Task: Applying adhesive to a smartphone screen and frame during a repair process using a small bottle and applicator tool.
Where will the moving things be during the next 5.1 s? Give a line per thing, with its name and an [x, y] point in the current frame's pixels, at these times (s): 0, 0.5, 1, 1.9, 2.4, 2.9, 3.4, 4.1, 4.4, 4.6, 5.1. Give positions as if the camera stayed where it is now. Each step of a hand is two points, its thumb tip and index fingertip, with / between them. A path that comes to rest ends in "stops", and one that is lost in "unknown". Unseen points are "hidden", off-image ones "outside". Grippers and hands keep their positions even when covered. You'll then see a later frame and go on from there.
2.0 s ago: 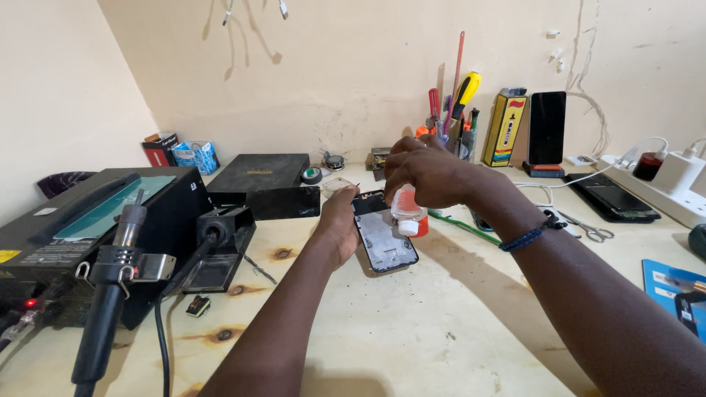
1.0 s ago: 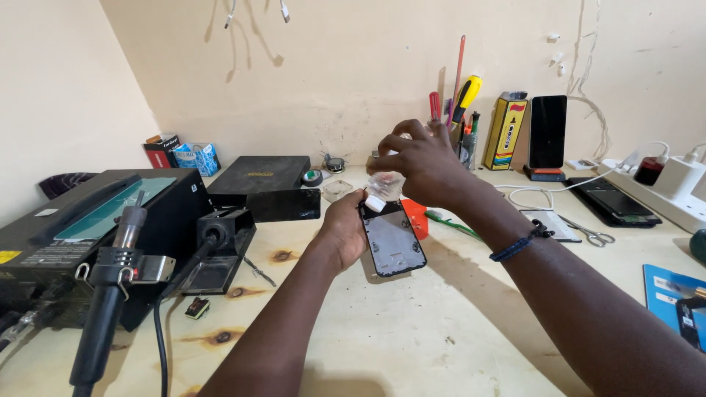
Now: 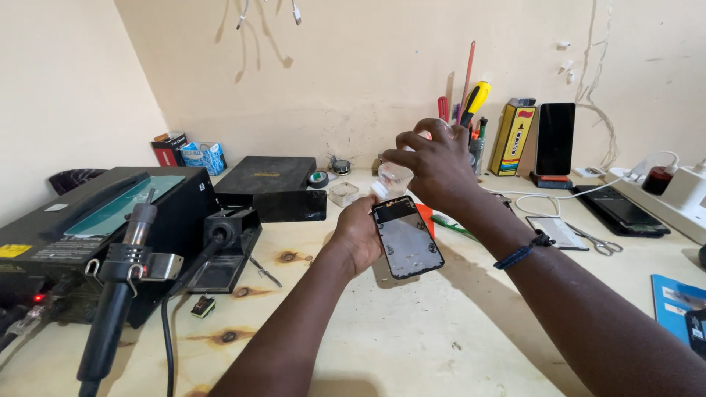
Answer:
smartphone frame: [407, 237] [405, 241] [407, 243] [349, 205] [381, 218] [434, 183] [428, 193] [431, 192] [426, 196] [424, 197] [401, 206]
clear plastic bottle with white cap: [394, 176] [392, 179] [393, 180] [326, 197] stops
left hand: [376, 193]/[393, 200] [375, 197]/[394, 202] [375, 193]/[396, 196] [317, 156]/[317, 157] [345, 164]/[348, 161] [361, 168]/[360, 167] [353, 207]/[352, 206] [362, 233]/[362, 236] [350, 247]/[347, 254] [339, 246]/[338, 255] [379, 176]/[402, 199]
right hand: [422, 175]/[387, 156] [420, 178]/[383, 158] [414, 188]/[385, 160] [366, 207]/[372, 180] [404, 222]/[392, 223] [454, 194]/[444, 192] [449, 198]/[438, 200] [453, 200]/[442, 200] [448, 203]/[437, 203] [447, 205]/[436, 207] [422, 213]/[409, 212]

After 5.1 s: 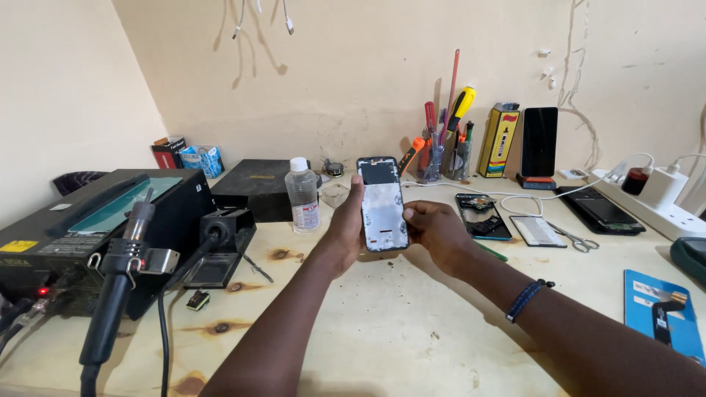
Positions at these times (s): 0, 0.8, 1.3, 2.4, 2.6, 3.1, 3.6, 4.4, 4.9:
smartphone frame: [383, 205] [359, 201] [361, 207] [359, 201] [356, 196] [346, 192] [350, 193] [364, 189] [358, 189]
green toothbrush: [491, 251] [422, 216] [386, 214] [386, 206] [382, 210] [381, 223] [378, 215] [394, 182] [387, 190]
left hand: [360, 177]/[384, 199] [327, 171]/[374, 179] [338, 164]/[354, 187] [335, 157]/[345, 184] [325, 168]/[367, 178] [313, 164]/[360, 173] [318, 168]/[363, 176] [325, 162]/[374, 172] [329, 159]/[369, 157]
right hand: [404, 212]/[392, 211] [434, 228]/[438, 224] [399, 219]/[383, 204] [400, 214]/[382, 199] [398, 220]/[381, 205] [395, 229]/[378, 216] [394, 222]/[378, 208] [408, 195]/[394, 176] [407, 199]/[396, 187]

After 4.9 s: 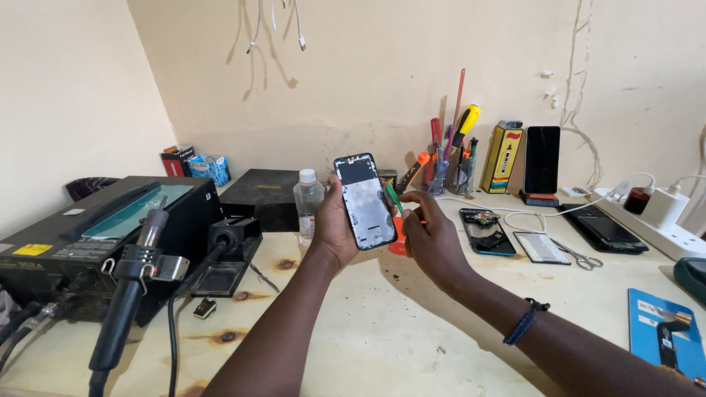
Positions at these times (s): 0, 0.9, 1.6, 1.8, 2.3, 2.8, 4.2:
smartphone frame: [365, 202] [384, 208] [385, 206] [366, 205] [358, 204] [353, 197] [354, 199]
green toothbrush: [396, 203] [378, 197] [374, 197] [357, 224] [353, 233] [350, 236] [370, 242]
left hand: [338, 172]/[376, 170] [366, 191]/[392, 199] [368, 180]/[397, 193] [342, 175]/[382, 182] [335, 174]/[374, 178] [323, 168]/[368, 171] [326, 170]/[371, 177]
right hand: [412, 213]/[402, 201] [395, 224]/[382, 201] [392, 225]/[379, 204] [378, 246]/[361, 229] [381, 249]/[358, 231] [375, 247]/[355, 232] [398, 237]/[372, 236]

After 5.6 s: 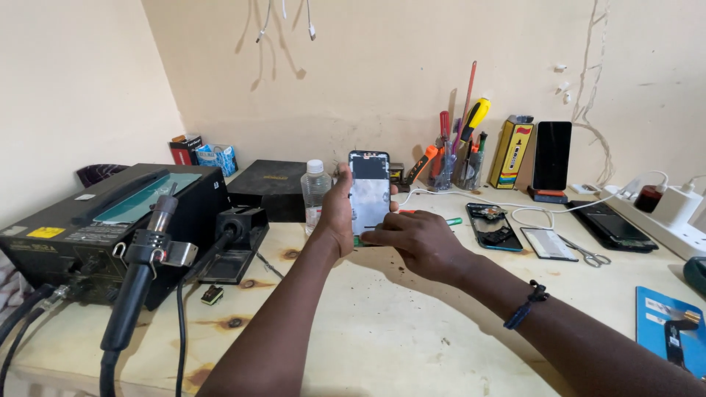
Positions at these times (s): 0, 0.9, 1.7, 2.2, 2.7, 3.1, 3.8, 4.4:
smartphone frame: [370, 196] [362, 187] [338, 173] [354, 196] [380, 226] [404, 242] [470, 275] [383, 232]
green toothbrush: [408, 230] [438, 223] [418, 219] [423, 220] [449, 245] [473, 270] stops
left hand: [342, 165]/[388, 174] [336, 149]/[381, 154] [300, 139]/[359, 144] [329, 159]/[371, 174] [360, 168]/[381, 200] [370, 193]/[402, 224] [434, 213]/[471, 250] [361, 184]/[388, 215]
right hand: [389, 236]/[361, 238] [407, 220]/[428, 226] [423, 226]/[433, 228] [439, 228]/[441, 231] [431, 222]/[424, 219] [415, 188]/[412, 188] [418, 177]/[422, 185] [416, 198]/[417, 192]

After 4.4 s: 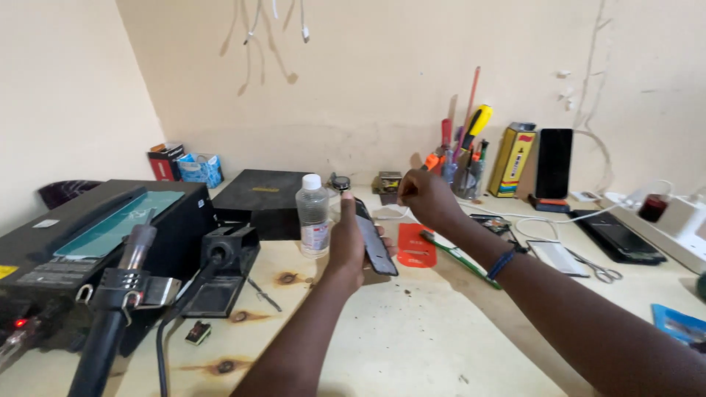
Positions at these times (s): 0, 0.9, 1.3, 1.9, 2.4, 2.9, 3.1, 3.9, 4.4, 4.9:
smartphone frame: [374, 238] [353, 231] [349, 221] [348, 217] stops
thin metal scraping tool: hidden [409, 224] [393, 243] stops
left hand: [348, 192]/[377, 221] [324, 192]/[362, 208] [309, 186]/[369, 194] [312, 184]/[371, 190] [312, 184]/[372, 191] [303, 185]/[363, 187] stops
right hand: [401, 200]/[403, 194] [414, 227]/[407, 224] [398, 245]/[398, 238] [396, 244]/[394, 236] [391, 246]/[392, 240] [394, 243]/[392, 240] [387, 249]/[386, 245] [392, 242]/[391, 241] [390, 243]/[390, 242] [394, 241]/[393, 237]

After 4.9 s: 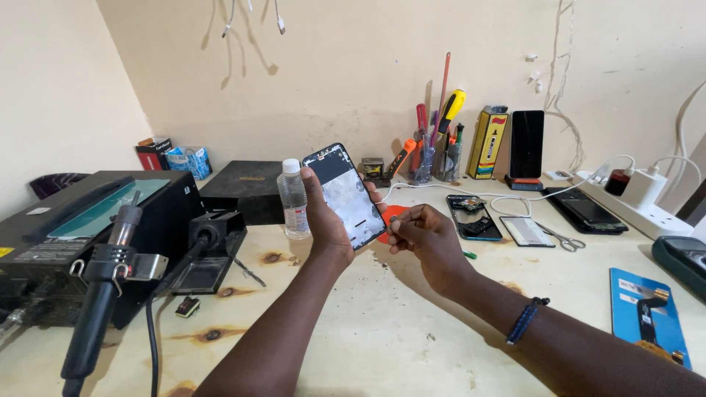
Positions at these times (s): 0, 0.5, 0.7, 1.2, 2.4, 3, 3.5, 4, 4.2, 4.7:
thin metal scraping tool: [388, 225] [389, 225] [390, 222] [389, 222] [386, 227] [388, 233] [380, 236] stops
right hand: [394, 224]/[394, 220] [393, 225]/[393, 223] [396, 221]/[396, 219] [394, 221]/[395, 218] [389, 224]/[390, 223] [389, 241]/[390, 236] [388, 236]/[380, 236] stops

